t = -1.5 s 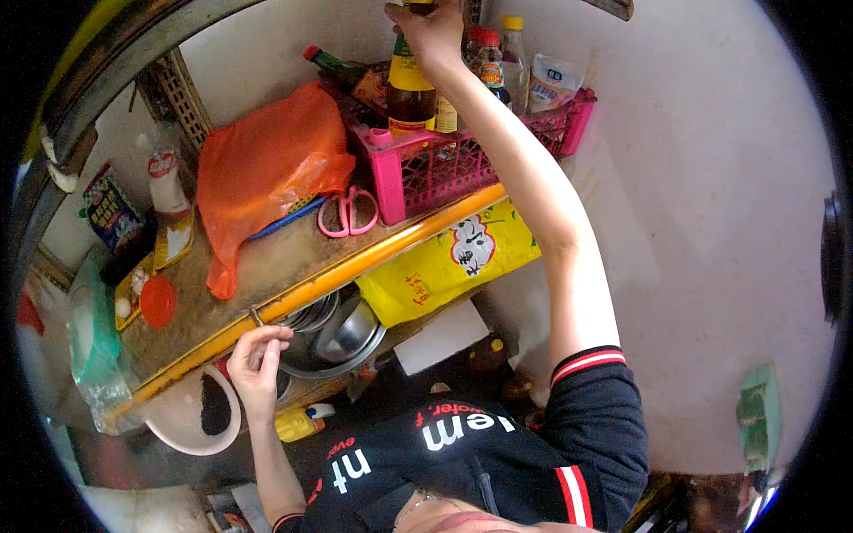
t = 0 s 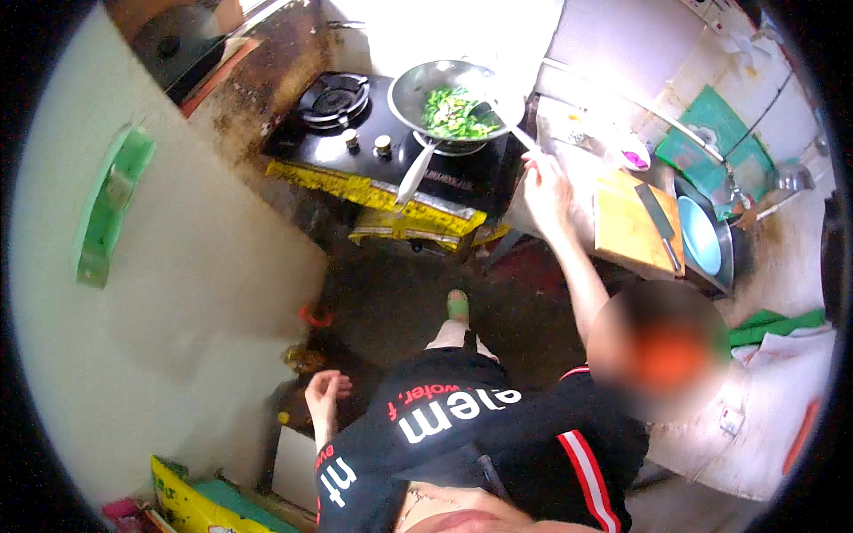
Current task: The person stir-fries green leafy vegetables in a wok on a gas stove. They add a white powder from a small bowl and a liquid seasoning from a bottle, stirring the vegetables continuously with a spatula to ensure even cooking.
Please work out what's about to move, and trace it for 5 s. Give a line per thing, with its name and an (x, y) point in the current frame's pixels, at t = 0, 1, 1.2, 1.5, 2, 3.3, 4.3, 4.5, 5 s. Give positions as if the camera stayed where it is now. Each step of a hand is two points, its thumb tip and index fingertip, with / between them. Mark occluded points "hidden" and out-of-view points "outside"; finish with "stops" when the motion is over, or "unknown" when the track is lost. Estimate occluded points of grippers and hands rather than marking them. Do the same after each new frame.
metal spatula: (509, 125) (502, 111) (490, 99) (466, 102) (477, 93) (475, 93) (474, 101) (481, 115) (453, 106)
chopped green leafy vegetables: (456, 113) (452, 93) (447, 99) (436, 85) (443, 94) (447, 96) (444, 96) (439, 82) (439, 81)
left hand: (335, 376)/(337, 373) (413, 171)/(414, 190) (412, 174)/(409, 191) stops
right hand: (526, 173)/(522, 160) (535, 151)/(524, 131) (504, 131)/(501, 119) (492, 137)/(491, 128) (487, 121)/(487, 116) (491, 123)/(491, 119) (488, 135)/(488, 121) (513, 148)/(505, 130) (474, 148)/(471, 128)

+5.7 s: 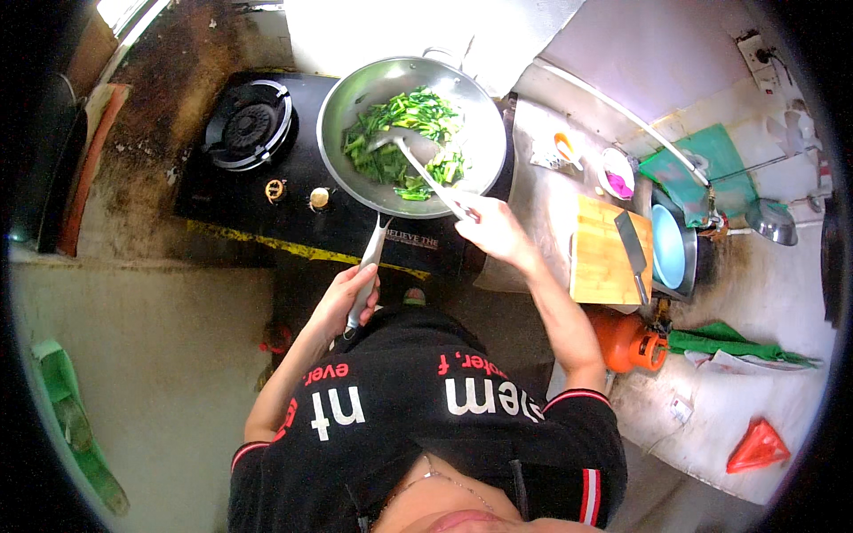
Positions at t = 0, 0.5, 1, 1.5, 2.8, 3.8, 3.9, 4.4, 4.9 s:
metal spatula: (424, 172) (483, 162) (454, 193) (406, 148) (488, 210) (441, 121) (449, 126) (494, 203) (429, 167)
right hand: (466, 222)/(456, 190) (518, 212)/(507, 187) (501, 248)/(483, 210) (438, 197)/(428, 167) (538, 263)/(519, 228) (462, 170)/(462, 161) (465, 179)/(465, 171) (537, 257)/(525, 220) (470, 224)/(459, 195)

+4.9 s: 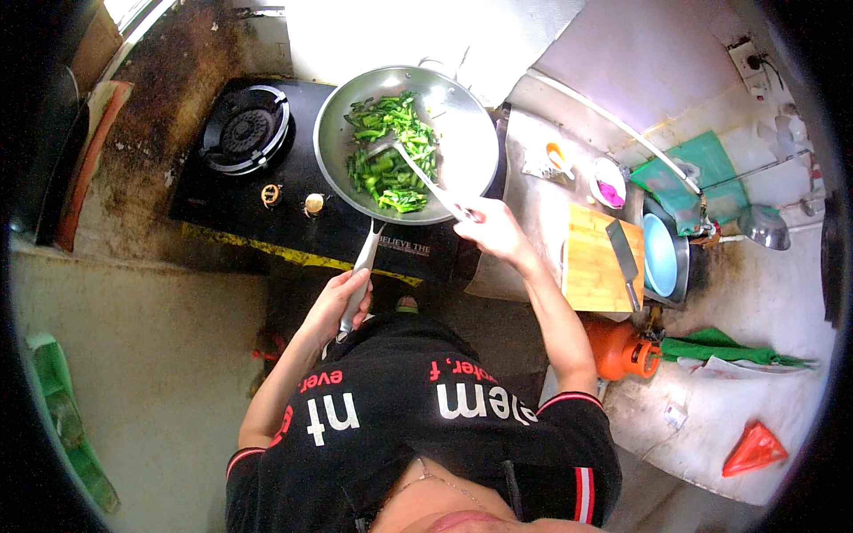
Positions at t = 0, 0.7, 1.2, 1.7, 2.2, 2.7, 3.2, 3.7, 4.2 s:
metal spatula: (422, 175) (398, 131) (434, 169) (439, 168) (456, 141) (490, 210) (437, 138) (494, 213) (403, 149)
right hand: (462, 230)/(451, 202) (414, 174)/(410, 157) (467, 217)/(464, 190) (470, 222)/(464, 193) (478, 193)/(475, 176) (525, 269)/(516, 235) (460, 185)/(460, 168) (545, 261)/(527, 228) (421, 196)/(419, 169)

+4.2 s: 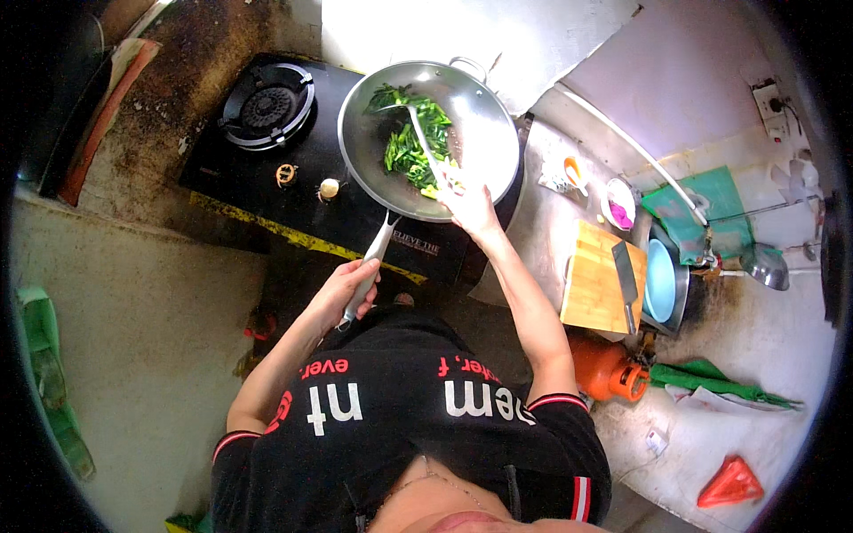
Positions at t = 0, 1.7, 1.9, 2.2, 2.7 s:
metal spatula: (425, 147) (458, 129) (431, 165) (445, 165) (466, 183)
right hand: (438, 195)/(438, 168) (467, 175)/(469, 156) (466, 215)/(460, 183) (474, 219)/(471, 192) (500, 243)/(496, 215)

